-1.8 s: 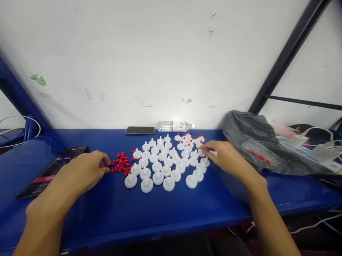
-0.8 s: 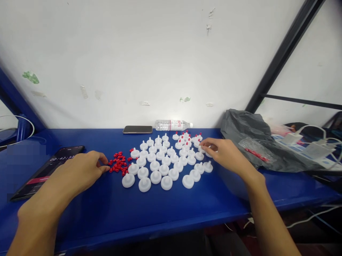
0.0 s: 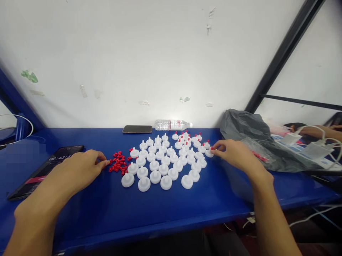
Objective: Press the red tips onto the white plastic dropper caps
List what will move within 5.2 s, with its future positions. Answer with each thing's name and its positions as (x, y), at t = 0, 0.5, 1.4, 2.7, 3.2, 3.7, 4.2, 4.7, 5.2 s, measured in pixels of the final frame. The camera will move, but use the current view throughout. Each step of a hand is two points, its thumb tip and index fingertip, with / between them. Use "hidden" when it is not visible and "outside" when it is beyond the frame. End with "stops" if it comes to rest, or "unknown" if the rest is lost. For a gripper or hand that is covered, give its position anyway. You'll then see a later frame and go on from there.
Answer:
white plastic dropper cap: (209, 152) (209, 151) (174, 171) (229, 126) (214, 139) (209, 160) stops
white plastic dropper cap: hidden hidden (213, 149) (213, 149) (213, 149) (213, 149) (213, 149) (210, 144) (182, 184)
small red tip: hidden hidden (216, 145) (216, 145) hidden hidden hidden hidden (181, 178)
left hand: (107, 158)/(105, 164) (105, 149)/(102, 152) (158, 168)/(153, 178) unknown
right hand: (213, 149)/(214, 150) (211, 149)/(212, 150) (166, 180)/(168, 156) (226, 126)/(229, 118) (212, 135)/(215, 136) (209, 156)/(209, 158) (214, 149)/(213, 148) (211, 138)/(216, 143) (175, 184)/(176, 183)

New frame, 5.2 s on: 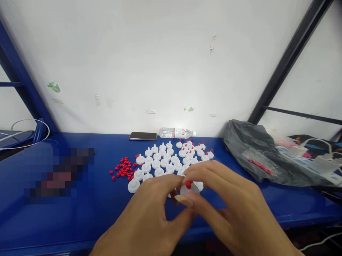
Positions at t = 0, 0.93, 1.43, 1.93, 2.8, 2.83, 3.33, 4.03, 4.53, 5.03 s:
white plastic dropper cap: (189, 191) (184, 174) (183, 178) (238, 143) (176, 148) (176, 148) hidden hidden hidden hidden
white plastic dropper cap: hidden hidden hidden hidden hidden hidden (185, 149) (175, 145) (181, 175) (173, 172)
small red tip: hidden hidden hidden hidden hidden hidden hidden (178, 138) (172, 179) (162, 170)
left hand: (193, 202)/(197, 196) (179, 181)/(180, 191) (178, 177)/(177, 195) (114, 154)/(118, 158) unknown
right hand: (183, 190)/(183, 189) (186, 181)/(171, 164) (179, 186)/(167, 171) (231, 142)/(232, 139) (176, 144)/(176, 144) (176, 144)/(177, 144) (182, 143)/(185, 145) (177, 141)/(178, 142) (172, 183)/(165, 159) (165, 183)/(162, 165)

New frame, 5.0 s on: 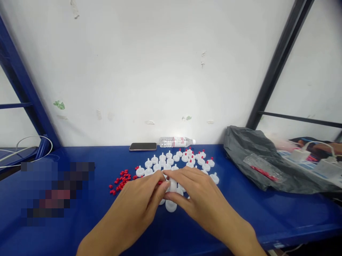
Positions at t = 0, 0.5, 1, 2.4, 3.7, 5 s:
white plastic dropper cap: (173, 185) (203, 136) (177, 158) hidden hidden hidden
white plastic dropper cap: hidden hidden hidden (186, 173) (243, 154) (188, 162)
left hand: (164, 182)/(162, 196) (118, 160)/(112, 177) (107, 192)/(107, 195) (170, 201)/(166, 188) (109, 160)/(96, 188) (114, 182)/(118, 185)
right hand: (165, 196)/(161, 178) (195, 140)/(195, 136) (179, 154)/(178, 155) (191, 178)/(193, 177) (229, 159)/(229, 143) (189, 160)/(188, 161)

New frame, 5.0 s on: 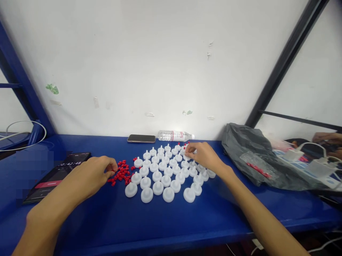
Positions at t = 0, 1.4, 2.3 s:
white plastic dropper cap: hidden (203, 147) (165, 176)
small red tip: hidden (206, 142) (162, 166)
left hand: (111, 171)/(116, 174) (110, 148)/(104, 147) (172, 178)/(169, 172)
right hand: (188, 154)/(187, 155) (206, 143)/(205, 144) (175, 182)/(165, 165)

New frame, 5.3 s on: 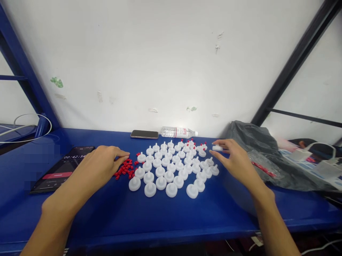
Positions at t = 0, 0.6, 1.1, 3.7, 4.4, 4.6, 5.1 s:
white plastic dropper cap: (217, 148) (174, 172) (176, 170) hidden hidden hidden hidden
white plastic dropper cap: hidden hidden hidden (205, 147) (173, 171) (173, 170) (167, 164)
right hand: (212, 150)/(213, 145) (178, 179)/(169, 182) (171, 179)/(172, 166) (203, 148)/(201, 144) (174, 179)/(170, 163) (176, 172)/(170, 158) (171, 170)/(163, 153)

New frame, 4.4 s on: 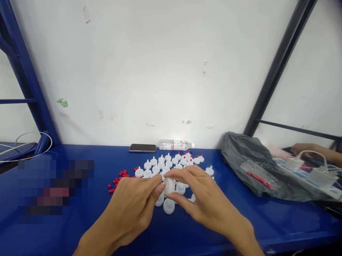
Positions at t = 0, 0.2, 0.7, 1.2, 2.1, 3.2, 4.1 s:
white plastic dropper cap: (169, 186) (169, 185) (163, 179) (163, 179) (218, 154) hidden hidden
left hand: (162, 185)/(154, 201) (162, 181)/(150, 204) (157, 172)/(148, 196) (163, 170)/(149, 198) (106, 176)/(110, 178) (106, 180)/(109, 183) (119, 159)/(120, 166)
right hand: (171, 194)/(166, 178) (171, 187)/(165, 173) (167, 185)/(159, 169) (177, 182)/(162, 176) (208, 154)/(210, 148) (203, 148)/(202, 155) (197, 147)/(197, 147)

